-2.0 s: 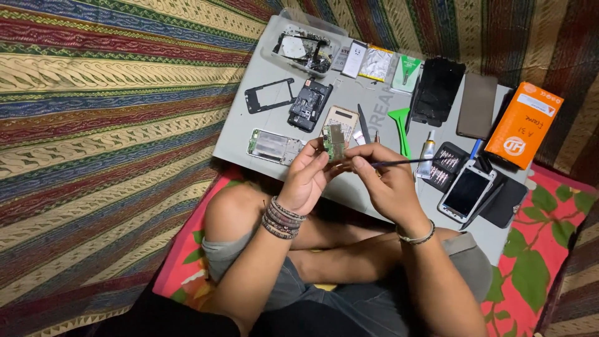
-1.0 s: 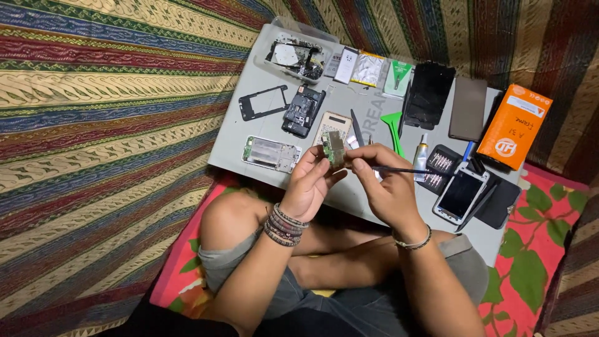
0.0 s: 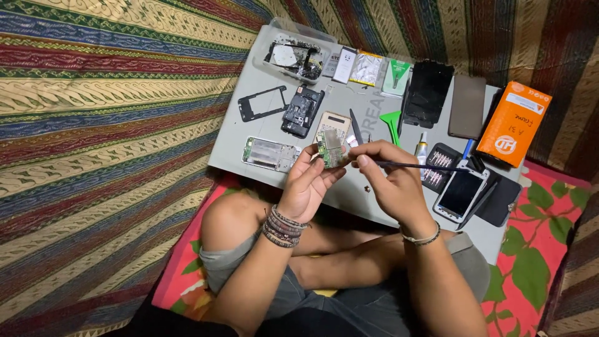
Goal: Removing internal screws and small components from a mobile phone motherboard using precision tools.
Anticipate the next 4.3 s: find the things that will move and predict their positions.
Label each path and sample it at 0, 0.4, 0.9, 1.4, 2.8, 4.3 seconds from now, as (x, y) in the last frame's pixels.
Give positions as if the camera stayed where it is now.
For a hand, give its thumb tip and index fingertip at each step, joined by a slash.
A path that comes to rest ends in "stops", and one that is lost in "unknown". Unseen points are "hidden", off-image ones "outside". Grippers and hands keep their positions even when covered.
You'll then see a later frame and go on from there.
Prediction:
green phone motherboard: (332, 149) (326, 147) (329, 149) (334, 153) (338, 163) (336, 167)
thin dark-handled brush: (410, 166) (398, 167) (399, 167) (403, 162) (421, 167) (397, 167)
left hand: (319, 159)/(323, 146) (317, 157)/(321, 142) (319, 160)/(322, 145) (321, 164)/(324, 150) (320, 168)/(333, 162) (319, 170)/(329, 163)
right hand: (360, 157)/(351, 151) (351, 162)/(344, 158) (355, 159)/(348, 153) (366, 150)/(361, 145) (373, 149)/(368, 145) (357, 154)/(354, 151)

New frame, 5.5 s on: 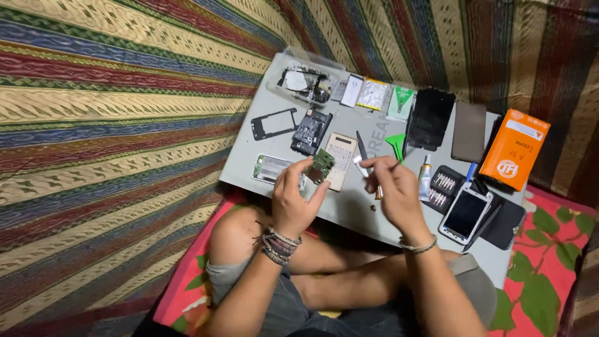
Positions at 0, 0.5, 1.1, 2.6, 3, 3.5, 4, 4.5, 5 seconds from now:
green phone motherboard: (319, 167) (344, 177) (380, 154) (408, 123) (385, 140) (383, 141) (379, 144) stops
thin dark-handled brush: (388, 167) (385, 157) (409, 133) (451, 104) (416, 123) (417, 121) (414, 119) (413, 120) (407, 121)
silver and white phone chassis: (276, 171) (276, 171) (292, 171) (324, 135) (326, 150) (332, 158) (334, 161) stops
left hand: (329, 181)/(312, 161) (344, 205)/(322, 173) (289, 177)/(295, 152) (325, 153)/(325, 122) (326, 166)/(325, 136) (329, 174)/(335, 145) stops
right hand: (378, 163)/(362, 167) (361, 169)/(360, 172) (397, 143)/(392, 145) (426, 116)/(425, 120) (398, 131)/(396, 135) (397, 133)/(395, 138) (394, 136)/(391, 141) stops

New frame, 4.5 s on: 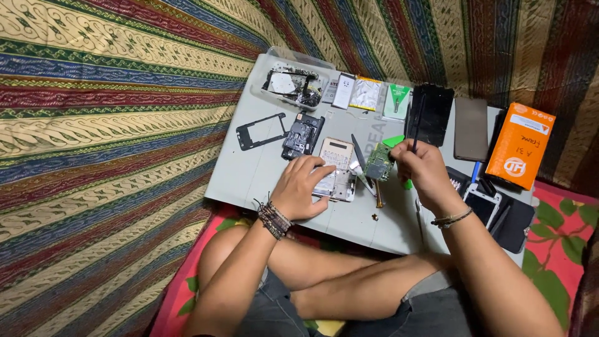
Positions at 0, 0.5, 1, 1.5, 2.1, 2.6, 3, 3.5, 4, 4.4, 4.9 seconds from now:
green phone motherboard: (379, 163) (376, 163) (351, 178) (336, 181) (333, 178) (330, 175) stops
thin dark-handled brush: (416, 136) (409, 137) (378, 149) (362, 152) (374, 168) (380, 161) (388, 163) (383, 161) (376, 167) (368, 172) (373, 168)
silver and white phone chassis: (329, 184) (332, 184) (341, 190) stops
left hand: (325, 197)/(333, 168) (326, 197)/(334, 165) (349, 202)/(342, 163) (346, 198)/(345, 174) (346, 195)/(331, 162) (347, 191)/(325, 157) (345, 187)/(326, 157) stops
right hand: (396, 154)/(394, 160) (392, 155)/(390, 160) (368, 170)/(363, 171) (351, 170)/(349, 175) (382, 147)/(362, 159) (357, 157)/(351, 160) (362, 154)/(356, 152) (356, 155)/(350, 151) (351, 161)/(346, 156) (342, 166)/(338, 161) (350, 161)/(347, 158)

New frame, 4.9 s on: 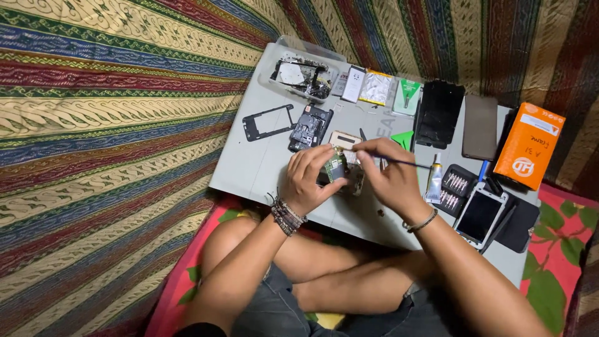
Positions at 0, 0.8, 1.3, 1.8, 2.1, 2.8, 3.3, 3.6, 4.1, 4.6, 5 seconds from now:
green phone motherboard: (335, 167) (329, 162) (311, 153) (311, 153) (311, 152) (311, 158) (315, 162) (318, 164) (324, 160) (343, 190) (346, 193)
thin dark-handled brush: (388, 159) (399, 157) (404, 144) (391, 156) (394, 168) stops
tiny phone camera module: (380, 213) (380, 213) (380, 213) (380, 213) (380, 213) (375, 203) (371, 195) (369, 191) (375, 181) (378, 174) (387, 181)
left hand: (348, 178)/(335, 149) (346, 175)/(325, 146) (322, 164)/(304, 139) (317, 164)/(304, 137) (319, 164)/(305, 137) (323, 168)/(307, 141) (330, 173)/(314, 145) (334, 178)/(319, 147) (301, 156)/(327, 144) (334, 177)/(352, 171) (358, 198)/(354, 178)
right hand: (358, 153)/(355, 150) (372, 152)/(367, 147) (417, 156)/(421, 148) (406, 164)/(404, 153) (392, 205)/(398, 201) (390, 205)/(396, 206) (376, 205)/(378, 203) (374, 189)/(373, 192) (381, 176)/(382, 175) (385, 173)/(379, 161) (396, 177)/(391, 169)

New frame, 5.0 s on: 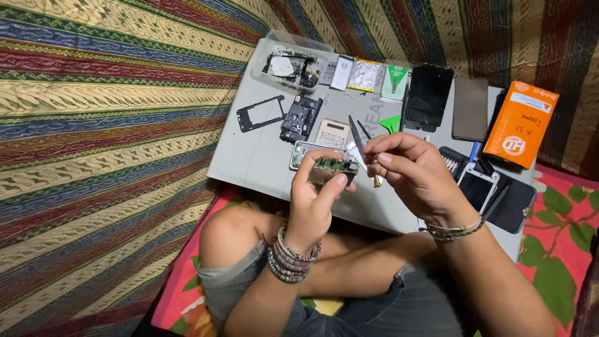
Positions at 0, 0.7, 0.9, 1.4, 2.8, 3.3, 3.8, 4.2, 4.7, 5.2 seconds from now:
green phone motherboard: (333, 171) (344, 190) (354, 195) (353, 185) (296, 153) (325, 158) (352, 159) (349, 158) (345, 157) (337, 158)
tiny phone camera module: (371, 157) (372, 169) (371, 167) (366, 163) (411, 134) (404, 144) (369, 157) (368, 159) (365, 163) (360, 163)
left hand: (344, 175)/(341, 158) (347, 179)/(355, 174) (365, 191)/(358, 178) (350, 171)/(364, 166) (293, 165)/(288, 149) (330, 171)/(320, 156) (354, 172)/(345, 158) (350, 171)/(342, 157) (346, 171)/(337, 155) (344, 170)/(328, 153)
right hand: (382, 156)/(377, 149) (383, 175)/(385, 165) (381, 173)/(383, 163) (370, 170)/(376, 155) (414, 144)/(422, 135) (408, 148)/(410, 150) (378, 159)/(370, 152) (373, 164)/(371, 155) (369, 164)/(367, 156) (365, 167)/(362, 159)

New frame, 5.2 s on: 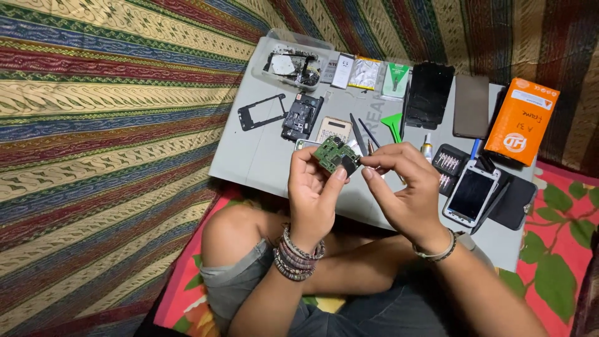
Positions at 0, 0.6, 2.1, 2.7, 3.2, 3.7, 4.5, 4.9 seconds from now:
green phone motherboard: (337, 156) (339, 155) (349, 152) (348, 154) (347, 151) (346, 156) (359, 161) (360, 161)
left hand: (344, 169)/(327, 151) (349, 169)/(332, 151) (351, 165)/(341, 150) (351, 166)/(340, 149) (352, 165)/(339, 148) (350, 167)/(336, 148) (358, 174)/(353, 158) (359, 175)/(356, 158)

